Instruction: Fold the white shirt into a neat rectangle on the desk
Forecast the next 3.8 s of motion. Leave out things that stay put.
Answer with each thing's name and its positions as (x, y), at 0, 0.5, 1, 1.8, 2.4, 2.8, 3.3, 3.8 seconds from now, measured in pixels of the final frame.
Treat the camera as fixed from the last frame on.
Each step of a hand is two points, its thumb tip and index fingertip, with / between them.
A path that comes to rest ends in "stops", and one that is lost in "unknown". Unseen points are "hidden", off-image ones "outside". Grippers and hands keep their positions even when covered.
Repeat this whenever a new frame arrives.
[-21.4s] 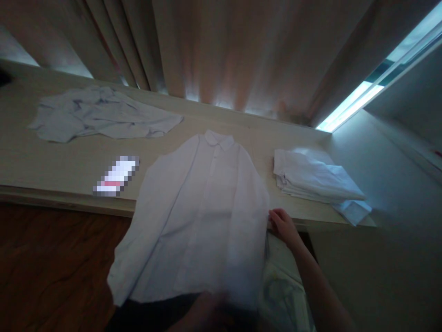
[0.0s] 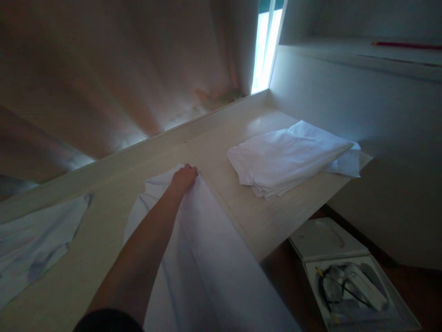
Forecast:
white long-sleeved shirt: (202, 260) (197, 253) (197, 240) (195, 242) (198, 237) (200, 235) (197, 238) (193, 239)
left hand: (197, 173)/(195, 174) (190, 173)/(189, 169) (197, 181)/(188, 169) (196, 176)/(201, 172) (195, 168)/(197, 168) (201, 167)/(203, 164) (196, 165)/(197, 166) (194, 166)/(191, 164)

